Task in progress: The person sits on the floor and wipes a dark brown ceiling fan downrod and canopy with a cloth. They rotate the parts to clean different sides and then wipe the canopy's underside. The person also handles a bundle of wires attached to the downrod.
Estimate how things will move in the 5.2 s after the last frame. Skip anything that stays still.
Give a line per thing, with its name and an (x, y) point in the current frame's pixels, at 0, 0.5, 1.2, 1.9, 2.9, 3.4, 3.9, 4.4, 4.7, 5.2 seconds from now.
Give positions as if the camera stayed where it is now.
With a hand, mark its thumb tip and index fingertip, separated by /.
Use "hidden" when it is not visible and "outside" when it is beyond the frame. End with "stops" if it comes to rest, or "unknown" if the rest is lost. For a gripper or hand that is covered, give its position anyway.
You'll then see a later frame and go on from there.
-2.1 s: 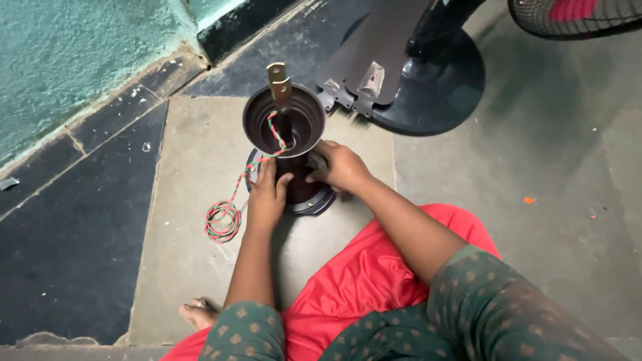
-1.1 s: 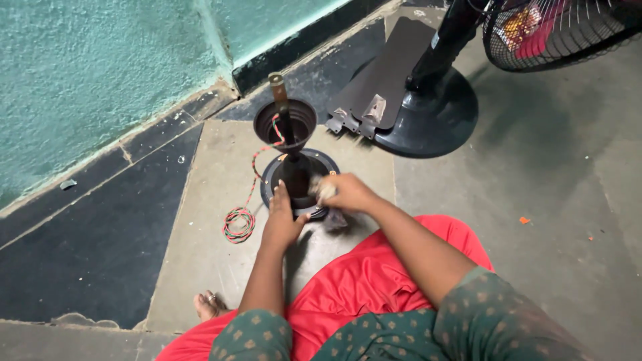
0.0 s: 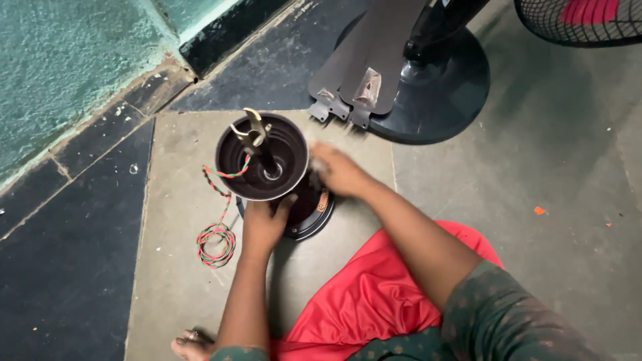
dark brown ceiling fan motor with downrod and canopy: (276, 183) (275, 181) (275, 180) (277, 187) (300, 185) (290, 176) (295, 175) (289, 171) (287, 178) (304, 178)
patterned cleaning cloth: (316, 168) (355, 167) (344, 175) (330, 175) hidden hidden hidden (341, 180) (344, 209) (347, 192)
left hand: (293, 198)/(280, 181) (299, 206)/(267, 177) (312, 229)/(249, 189) (313, 229)/(257, 193) (312, 234)/(266, 180) (313, 227)/(258, 180) (314, 226)/(258, 175) (317, 212)/(255, 178) (313, 215)/(253, 183) (314, 228)/(264, 176)
right hand: (318, 172)/(300, 147) (350, 167)/(347, 153) (333, 171)/(341, 151) (313, 164)/(316, 156) (303, 158)/(300, 150) (304, 149)/(306, 142) (300, 143)/(295, 133) (329, 156)/(326, 148) (340, 196)/(341, 182) (323, 146)/(320, 131)

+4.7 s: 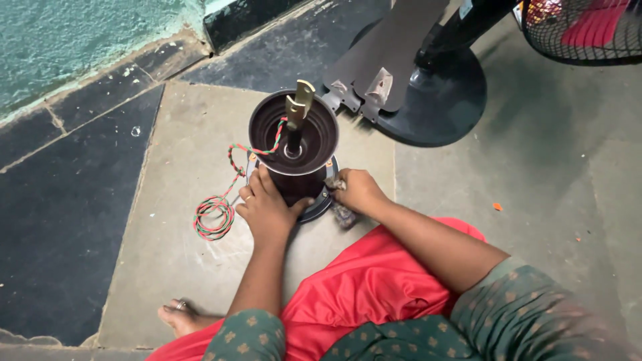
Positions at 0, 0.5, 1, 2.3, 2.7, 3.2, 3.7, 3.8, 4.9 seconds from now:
dark brown ceiling fan motor with downrod and canopy: (293, 162) (309, 165) (299, 152) (295, 155) (302, 149) (298, 155) (290, 152) (285, 154) (294, 145)
patterned cleaning cloth: (340, 203) (344, 187) (347, 172) (346, 194) (351, 186) (346, 203) (355, 172) (349, 177) (354, 184)
left hand: (313, 202)/(260, 163) (312, 216)/(270, 158) (320, 202)/(264, 162) (319, 192)/(260, 169) (319, 203)/(260, 169) (323, 195)/(261, 171) (321, 192)/(258, 173) (321, 191)/(257, 175) (320, 204)/(261, 162)
right hand: (338, 189)/(340, 177) (327, 140)/(325, 126) (332, 143)/(328, 133) (341, 179)/(346, 176) (346, 171)/(347, 162) (342, 188)/(346, 181) (351, 158)/(352, 149) (344, 164)/(347, 156) (343, 171)/(349, 164)

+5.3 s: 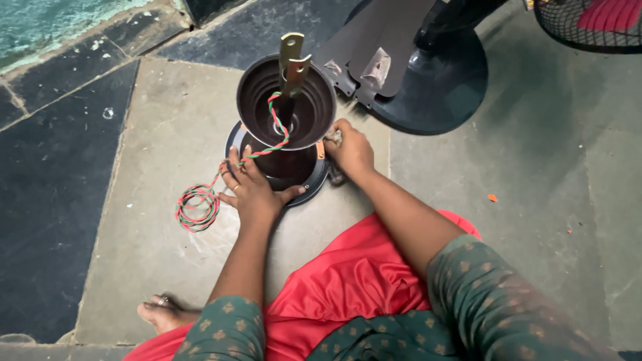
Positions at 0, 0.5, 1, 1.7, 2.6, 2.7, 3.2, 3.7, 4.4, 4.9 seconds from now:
dark brown ceiling fan motor with downrod and canopy: (281, 138) (282, 138) (278, 140) (279, 141) (275, 136) (276, 131) (269, 117) (274, 127) stops
patterned cleaning cloth: (334, 160) (340, 163) (351, 157) (335, 160) (344, 145) (344, 154) (343, 190) (347, 190) (334, 186) (310, 181)
coil of red and green wire: (197, 208) (197, 208) (197, 208) (197, 208) (197, 208) (197, 208) (197, 208) (197, 208) (180, 208) (181, 211)
left hand: (304, 192)/(244, 147) (306, 192)/(245, 148) (305, 192)/(245, 149) (306, 193)/(247, 149) (305, 188)/(240, 151) (301, 186)/(240, 148) (270, 185)/(228, 156) (242, 180)/(187, 150) (248, 202)/(245, 194) (245, 202)/(244, 192)
right hand: (326, 143)/(335, 130) (325, 147)/(335, 132) (343, 143)/(344, 134) (326, 144)/(329, 139) (339, 127)/(347, 118) (333, 135)/(339, 124) (337, 179)/(330, 168) (340, 170)/(338, 164) (326, 158)/(328, 139) (310, 166)/(305, 98)

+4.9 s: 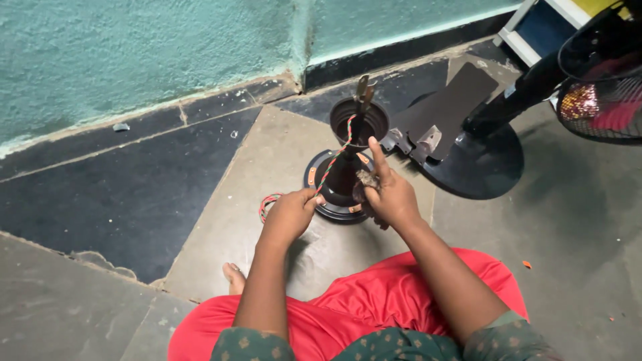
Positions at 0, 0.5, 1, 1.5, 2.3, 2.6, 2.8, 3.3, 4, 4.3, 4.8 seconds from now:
patterned cleaning cloth: (366, 194) (355, 202) (342, 218) (348, 215) (397, 196) (340, 217) (341, 214) (330, 225) (349, 191) (415, 176) (378, 198)
coil of red and green wire: (271, 208) (272, 211) (272, 210) (271, 209) (306, 206) (330, 222) (324, 210) (308, 201) (176, 204) (211, 189) (301, 208)
left hand: (321, 198)/(319, 196) (326, 212)/(323, 211) (284, 201)/(288, 187) (270, 217)/(248, 211) (291, 185)/(301, 194) (328, 189)/(337, 193) (309, 180)/(320, 188) (277, 177)/(294, 189) (136, 188)/(165, 203) (171, 180)/(196, 189) (301, 193)/(305, 203)
right hand: (367, 186)/(373, 138) (363, 182)/(378, 165) (336, 198)/(332, 199) (349, 211)/(343, 201) (439, 158)/(400, 168) (345, 217)/(342, 201) (353, 217)/(351, 207) (335, 226)/(342, 193) (383, 190)/(373, 178) (424, 165)/(430, 148) (392, 165)/(374, 163)

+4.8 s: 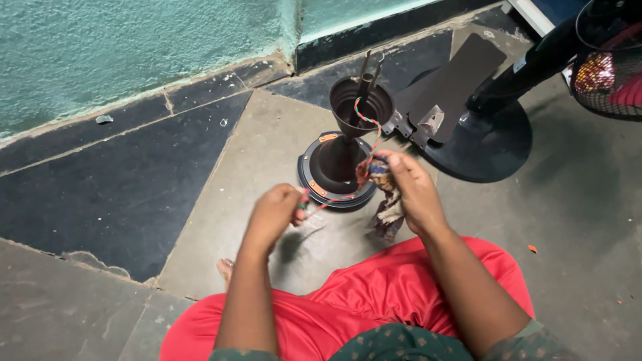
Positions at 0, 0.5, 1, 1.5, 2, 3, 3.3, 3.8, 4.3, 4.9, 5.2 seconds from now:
patterned cleaning cloth: (383, 191) (363, 211) (354, 193) (383, 215) (380, 227) stops
coil of red and green wire: (302, 204) (303, 199) (313, 202) (271, 165) (292, 172) (361, 168) (377, 163) (361, 155) (358, 94) (354, 72) (343, 84)
left hand: (300, 190)/(304, 200) (310, 185)/(307, 192) (315, 193)/(315, 194) (249, 162)/(259, 163) (263, 164)/(282, 170) (372, 161)/(373, 141) (400, 153)/(409, 132) (368, 145)/(375, 149) (350, 71)/(355, 84) (350, 53)/(339, 59) (340, 63)/(333, 60)
right hand: (395, 159)/(376, 157) (363, 174)/(360, 177) (365, 168)/(364, 167) (370, 195)/(368, 190) (375, 174)/(358, 176) (382, 173)/(371, 160) (401, 163)/(390, 160) (412, 165)/(416, 130) (386, 83)/(380, 84) (378, 58)/(375, 53) (370, 77)/(361, 80)

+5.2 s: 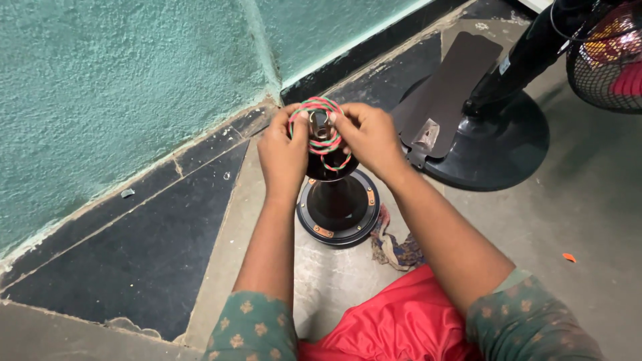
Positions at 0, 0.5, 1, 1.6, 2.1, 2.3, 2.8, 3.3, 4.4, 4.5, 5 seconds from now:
dark brown ceiling fan motor with downrod and canopy: (331, 178) (331, 178) (331, 178) (331, 178) (331, 178) (331, 178) (331, 178) (344, 169) (314, 195) (314, 197) (304, 206)
coil of red and green wire: (317, 125) (322, 148) (324, 160) (328, 155) (328, 155) (328, 155) (328, 155) (345, 141) (278, 177) (278, 177) hidden
left hand: (302, 114)/(299, 109) (301, 134)/(300, 129) (304, 147)/(301, 132) (293, 170)/(270, 147) (309, 240)/(291, 220) (317, 238)/(299, 217) (322, 216)/(300, 190) (372, 170)/(348, 130) (291, 200)/(272, 178) (292, 199)/(271, 177) (263, 193)/(260, 199)
right hand: (335, 118)/(331, 119) (332, 142)/(346, 133) (334, 150)/(332, 141) (390, 147)/(391, 144) (392, 223)/(403, 228) (391, 223)/(396, 215) (385, 206)/(396, 200) (374, 210)/(385, 211) (376, 193)/(376, 178) (380, 191)/(377, 177) (358, 197)/(363, 174)

